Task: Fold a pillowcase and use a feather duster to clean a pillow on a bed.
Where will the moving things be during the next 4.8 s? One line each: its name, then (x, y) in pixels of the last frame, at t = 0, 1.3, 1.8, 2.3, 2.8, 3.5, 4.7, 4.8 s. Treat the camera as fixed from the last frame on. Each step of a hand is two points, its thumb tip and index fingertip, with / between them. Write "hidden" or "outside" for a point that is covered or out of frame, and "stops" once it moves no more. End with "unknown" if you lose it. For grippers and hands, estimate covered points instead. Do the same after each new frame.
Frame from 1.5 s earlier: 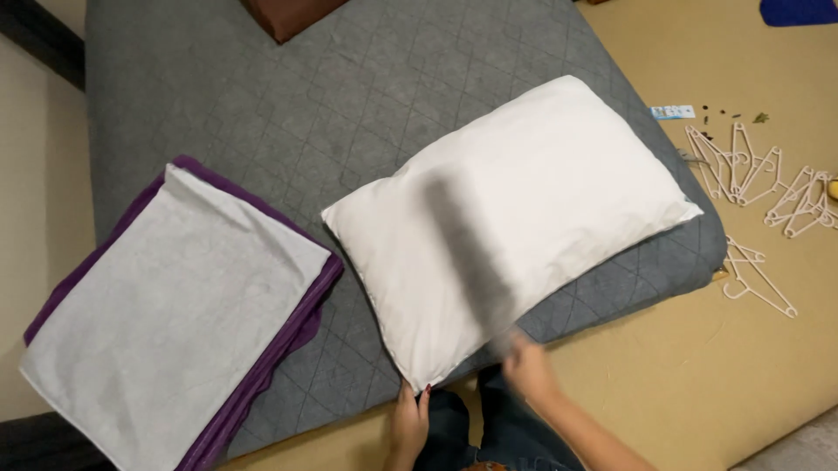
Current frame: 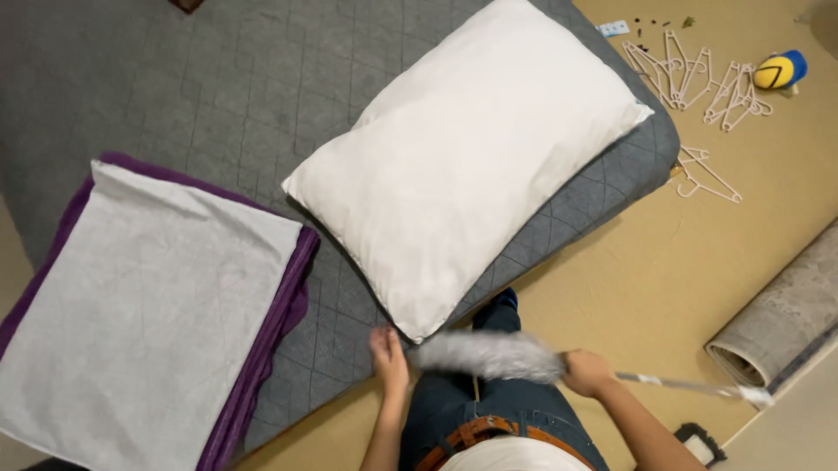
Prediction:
grey feather duster: (524, 358) (527, 213) (703, 135) (518, 160) (620, 29) (404, 142) (296, 232) (307, 240)
white pillow: (461, 160) (479, 174) (507, 132) (492, 133) (492, 144) (524, 128) (480, 152) (479, 154)
left hand: (391, 331)/(374, 326) (384, 326)/(405, 331) (455, 205)/(413, 195) (472, 241)/(434, 227) (472, 235)/(431, 221) (440, 267)/(450, 269) (371, 303)/(348, 300) (382, 295)/(366, 294)
right hand: (567, 375)/(566, 367) (551, 276)/(552, 275) (676, 170)/(673, 200) (566, 161)/(571, 164) (606, 92)/(608, 108) (425, 179)/(413, 202) (498, 237)/(495, 255) (505, 231)/(499, 251)

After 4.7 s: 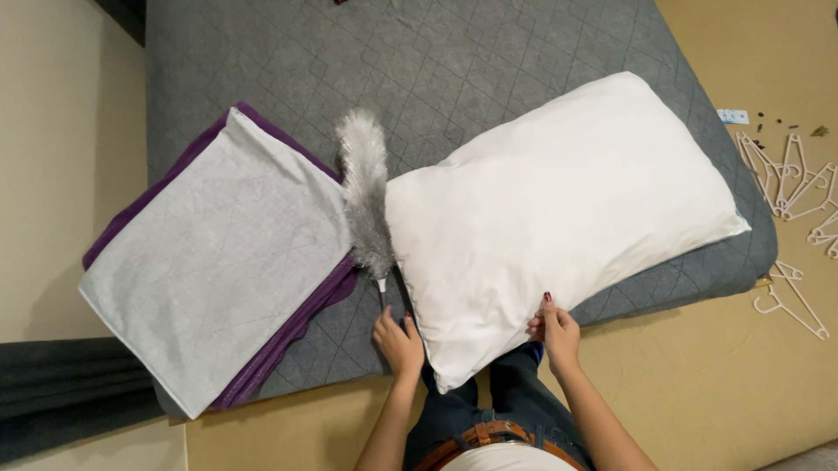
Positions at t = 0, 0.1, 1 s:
white pillow: (557, 216) (556, 218) (532, 242)
left hand: (409, 318)/(388, 308) (422, 315)/(406, 308) (435, 292)/(394, 312)
right hand: (550, 300)/(540, 316) (558, 297)/(546, 313) (637, 183)/(685, 156)

